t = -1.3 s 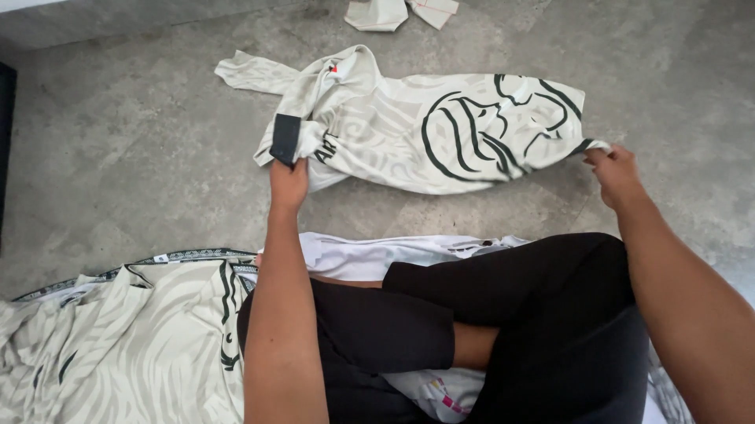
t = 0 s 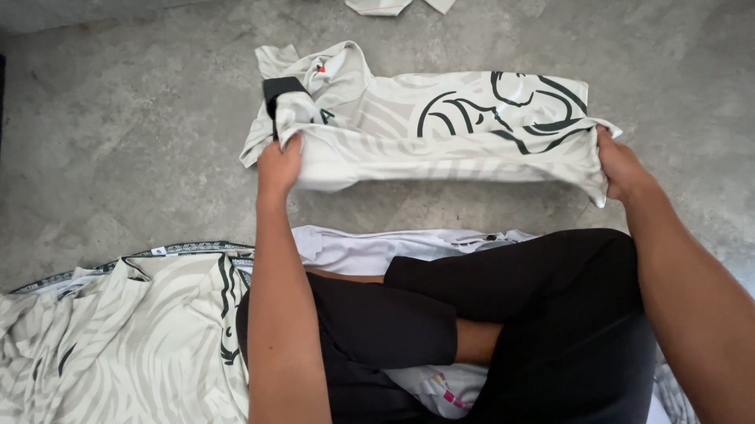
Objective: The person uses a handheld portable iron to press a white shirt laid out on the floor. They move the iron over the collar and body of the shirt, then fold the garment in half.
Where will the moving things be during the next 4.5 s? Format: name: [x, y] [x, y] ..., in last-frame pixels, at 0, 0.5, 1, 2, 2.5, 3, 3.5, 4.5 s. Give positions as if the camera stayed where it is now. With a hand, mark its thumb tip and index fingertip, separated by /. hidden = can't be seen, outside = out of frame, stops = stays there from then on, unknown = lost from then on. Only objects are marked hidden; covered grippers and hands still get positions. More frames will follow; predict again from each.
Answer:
white patterned shirt with black collar and line drawing: [425, 133] [424, 142] [423, 151] [423, 152] [424, 156] [430, 156] [427, 157] [420, 167]
left hand: [297, 134]/[296, 147] [311, 210]/[285, 195] [307, 228]/[298, 204] [301, 198]/[297, 202] [315, 235]/[302, 208] [325, 159]/[291, 154] [296, 204]/[291, 198] [344, 166]/[316, 205]
right hand: [596, 124]/[582, 146] [561, 157]/[565, 172] [559, 170]/[572, 178] [559, 173]/[570, 181] [558, 173]/[576, 179] [561, 174]/[612, 132] [522, 143]/[533, 128] [514, 140]/[520, 120]

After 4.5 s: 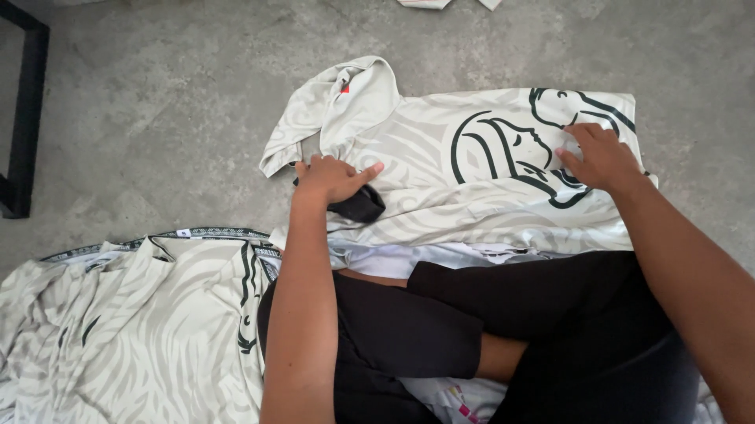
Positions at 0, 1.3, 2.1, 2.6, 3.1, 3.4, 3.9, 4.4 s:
white patterned shirt with black collar and line drawing: [458, 171] [474, 163] [477, 158] [469, 148] [464, 142] [460, 129] stops
left hand: [382, 164]/[348, 201] [318, 30]/outside [399, 67]/[367, 40] [406, 68]/[376, 52] [407, 67]/[382, 48] [404, 65]/[382, 44] [396, 76]/[378, 55] [396, 104]/[377, 73]
right hand: [560, 149]/[567, 129] [625, 59]/[624, 53] [604, 75]/[607, 73] [580, 68]/[584, 50] [584, 62]/[583, 65] [567, 70]/[573, 50] [566, 69]/[572, 54] [569, 82]/[573, 64]

